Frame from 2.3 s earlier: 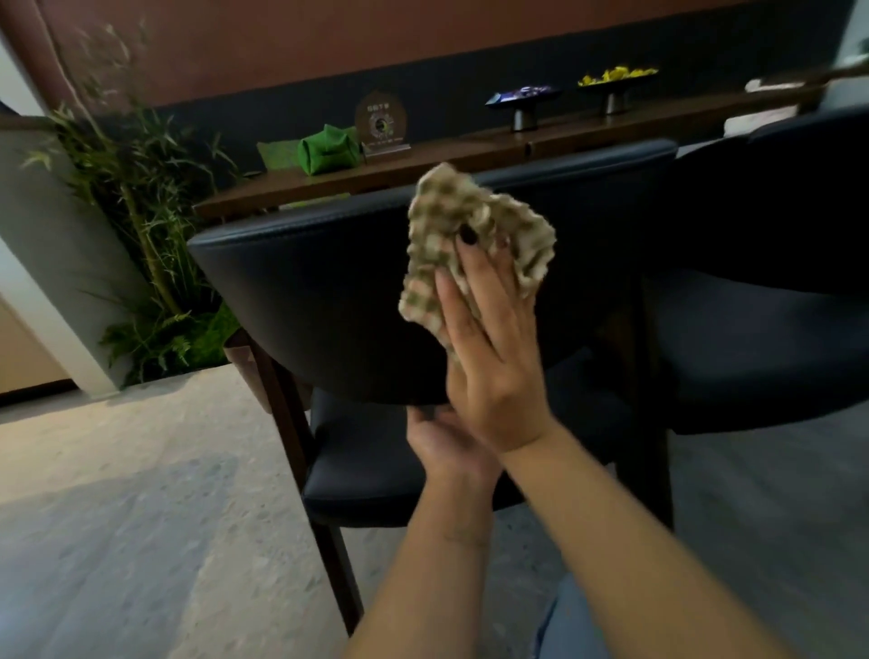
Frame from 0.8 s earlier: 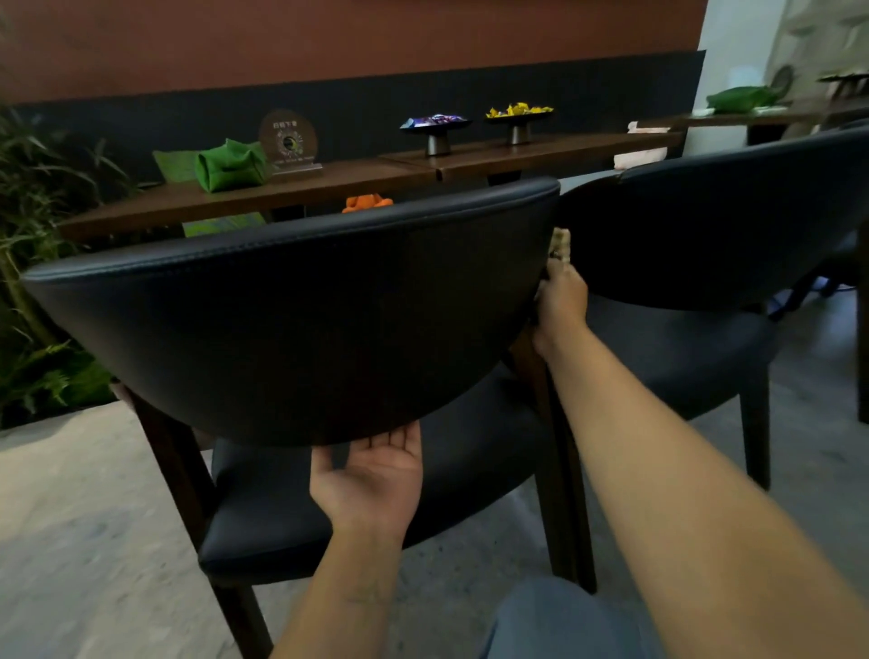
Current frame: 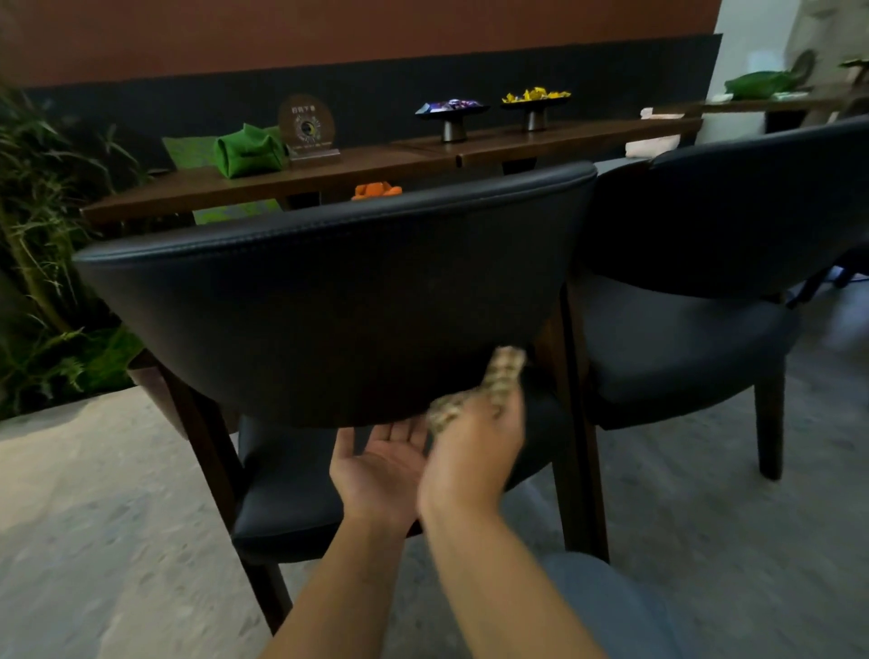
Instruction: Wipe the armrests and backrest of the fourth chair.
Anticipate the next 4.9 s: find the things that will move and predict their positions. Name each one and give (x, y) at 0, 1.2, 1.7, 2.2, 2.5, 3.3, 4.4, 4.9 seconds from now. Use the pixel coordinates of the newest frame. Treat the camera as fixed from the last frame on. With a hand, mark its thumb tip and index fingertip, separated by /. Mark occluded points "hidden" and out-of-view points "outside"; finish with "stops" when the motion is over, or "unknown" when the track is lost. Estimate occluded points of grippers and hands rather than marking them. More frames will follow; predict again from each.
green and beige checkered cloth: (486, 385) (531, 356) (581, 254) (485, 324) (603, 159) (342, 329) (277, 473) (317, 472)
left hand: (358, 412)/(400, 398) (344, 409)/(419, 400) (320, 407)/(397, 390) (335, 409)/(411, 392) (324, 407)/(399, 391) (330, 411)/(410, 391) (236, 563)/(242, 552) (299, 542)/(254, 510)
right hand: (480, 393)/(518, 356) (541, 349)/(590, 315) (555, 286)/(577, 249) (439, 372)/(507, 314) (599, 193)/(581, 170) (335, 384)/(307, 346) (242, 525)/(239, 480) (323, 505)/(290, 480)

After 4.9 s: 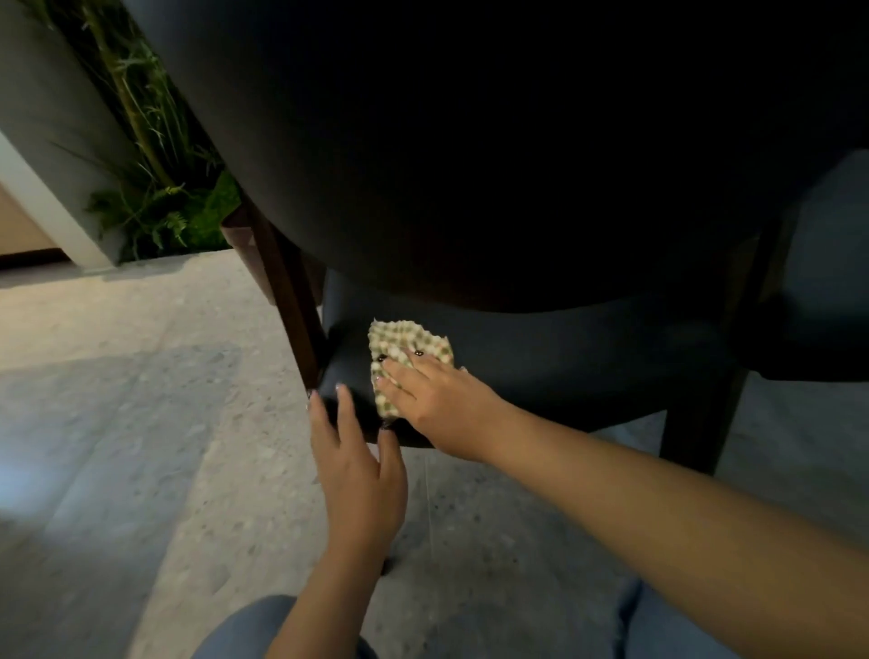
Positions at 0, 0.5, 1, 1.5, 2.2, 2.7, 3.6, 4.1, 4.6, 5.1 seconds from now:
green and beige checkered cloth: (407, 359) (635, 329) (695, 356) (443, 462) (441, 465) (480, 429) (467, 438) (452, 463) (453, 518) (461, 519)
left hand: (381, 427)/(338, 385) (468, 433)/(453, 376) (469, 417)/(454, 370) (434, 449)/(437, 401) (406, 469)/(378, 425) (444, 447)/(466, 412) (408, 429)/(386, 396) (380, 413)/(377, 422) (462, 484)/(484, 504) (404, 457)/(457, 476)
right hand: (410, 395)/(377, 361) (670, 383)/(631, 340) (652, 376)/(652, 332) (439, 428)/(428, 389) (465, 404)/(471, 397) (481, 395)/(476, 392) (523, 387)/(521, 353) (524, 446)/(519, 416) (421, 564)/(385, 544) (441, 450)/(425, 442)

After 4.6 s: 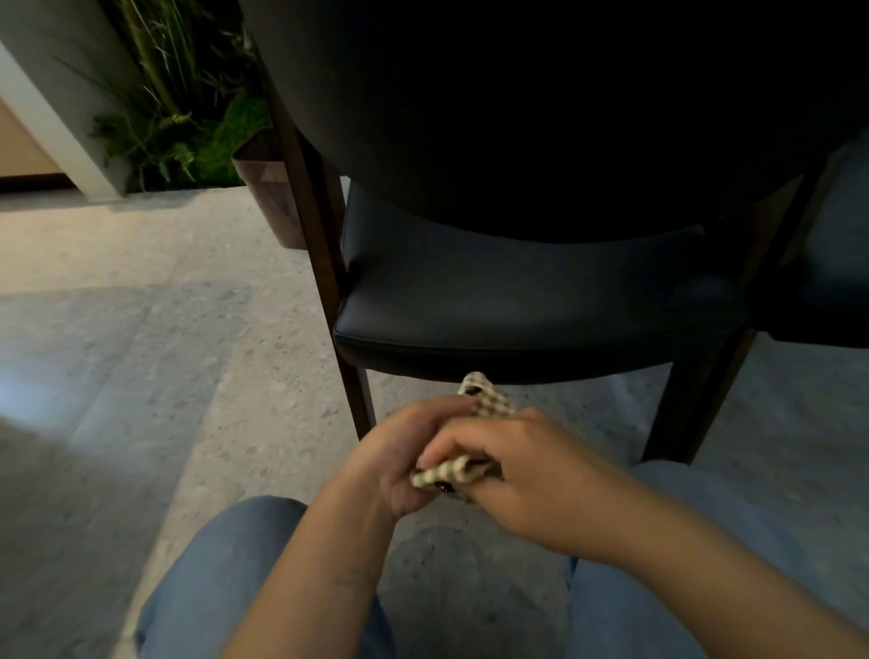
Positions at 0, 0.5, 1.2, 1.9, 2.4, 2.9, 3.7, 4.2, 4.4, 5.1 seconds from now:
green and beige checkered cloth: (470, 432) (476, 437) (340, 362) (426, 362) (541, 367) (539, 362) (713, 334) (757, 323) (711, 348) (694, 313)
left hand: (479, 406)/(498, 425) (426, 376)/(472, 400) (295, 399)/(289, 373) (471, 404)/(405, 349) (498, 338)/(472, 320) (483, 319)/(480, 321) (484, 310)/(477, 314) (483, 309)/(475, 316) (484, 309)/(474, 315) (440, 318)/(442, 323)
right hand: (440, 468)/(409, 446) (459, 375)/(446, 365) (346, 362)/(360, 356) (452, 366)/(471, 368) (567, 361)/(602, 371) (524, 346)/(508, 361) (734, 337)/(762, 343) (748, 328)/(758, 314) (688, 365)/(691, 357) (663, 356)/(690, 324)

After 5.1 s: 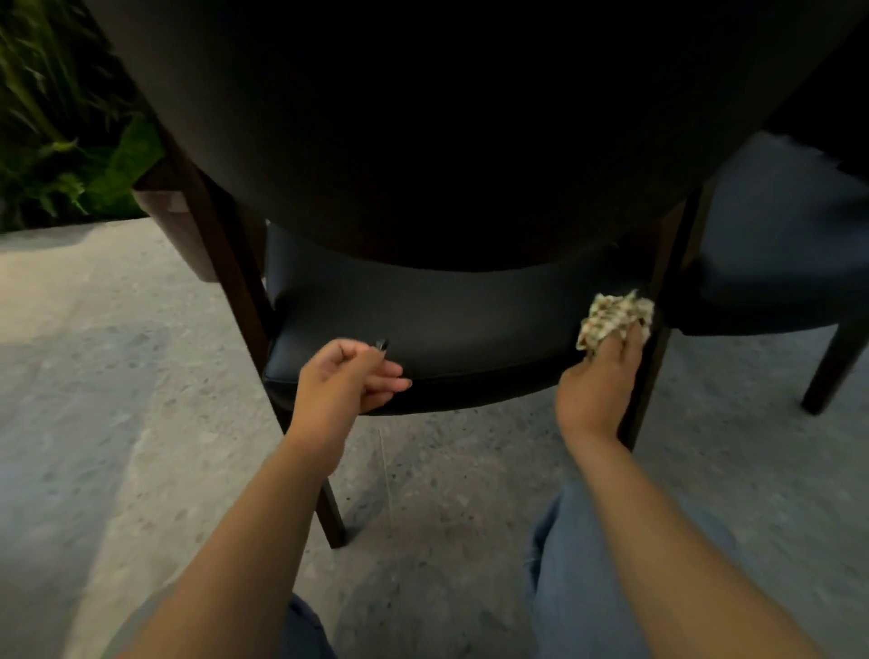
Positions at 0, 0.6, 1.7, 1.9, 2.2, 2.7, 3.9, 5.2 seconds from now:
green and beige checkered cloth: (615, 321) (361, 375) (343, 429) (359, 407) (357, 436) (375, 421) (386, 479) (235, 232)
left hand: (377, 352)/(379, 357) (288, 432)/(284, 403) (360, 435)/(345, 381) (367, 427)/(346, 390) (340, 414)/(328, 391) (322, 432)/(313, 426) (361, 414)/(360, 406) (166, 392)/(162, 372)
right hand: (594, 364)/(613, 330) (380, 399)/(342, 357) (372, 343)/(358, 370) (390, 338)/(361, 335) (383, 397)/(389, 369) (394, 403)/(372, 318) (427, 411)/(428, 346) (209, 268)/(237, 221)

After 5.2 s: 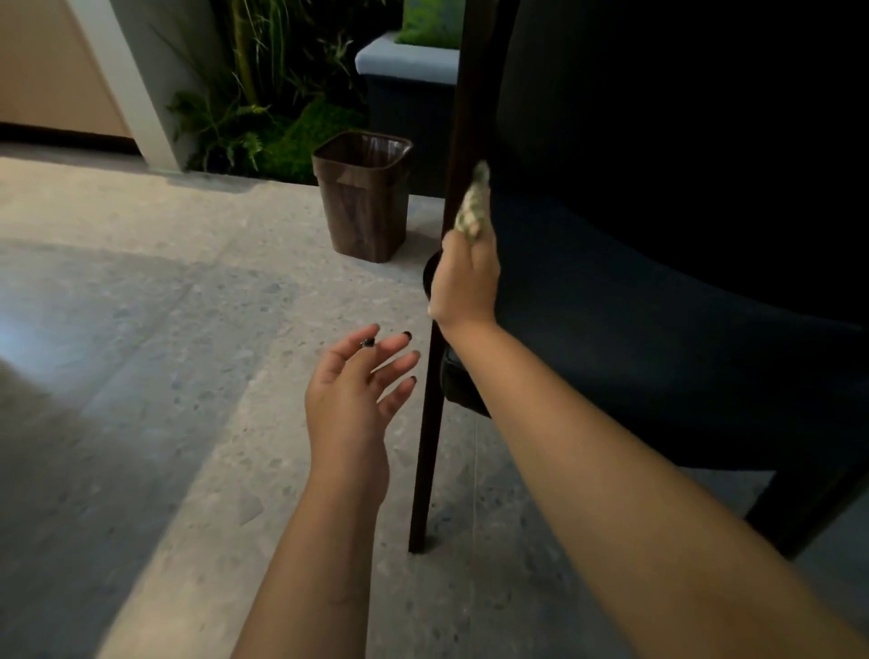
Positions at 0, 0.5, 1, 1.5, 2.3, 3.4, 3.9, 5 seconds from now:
green and beige checkered cloth: (474, 207) (445, 166) (460, 180) (447, 298) outside outside outside outside
left hand: (375, 345)/(373, 323) (385, 351)/(391, 329) (374, 355)/(381, 338) (373, 336)/(377, 315) (864, 417)/(867, 361) (816, 461)/outside (796, 469)/(849, 361) unknown
right hand: (445, 235)/(472, 196) (428, 224)/(432, 188) (420, 227)/(434, 203) (397, 356)/(431, 372) outside outside outside outside

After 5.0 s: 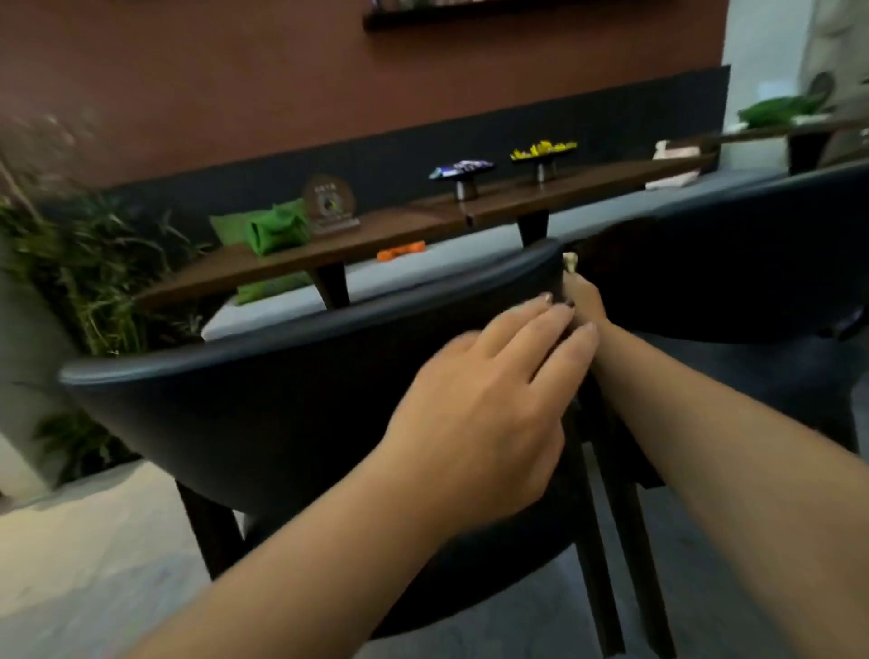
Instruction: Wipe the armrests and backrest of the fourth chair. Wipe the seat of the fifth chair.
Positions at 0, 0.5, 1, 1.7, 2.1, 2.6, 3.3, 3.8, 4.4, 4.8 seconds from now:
green and beige checkered cloth: (570, 264) (521, 251) (437, 270) (351, 308) (377, 318) (395, 340) (310, 395) (299, 403) (382, 378) (475, 360)
left hand: (557, 403)/(588, 323) (458, 323)/(466, 284) (391, 233)/(409, 242) (325, 280)/(328, 288) (337, 306)/(341, 312) (290, 346)/(286, 334) (285, 451)/(266, 442) (289, 463)/(264, 445) (312, 436)/(307, 399) (352, 433)/(332, 394)
right hand: (549, 276)/(536, 284) (522, 232)/(514, 256) (413, 210)/(417, 234) (360, 293)/(364, 297) (376, 305)/(376, 314) (397, 334)/(391, 334) (299, 404)/(298, 393) (307, 409)/(290, 400) (374, 382)/(372, 375) (469, 365)/(472, 358)

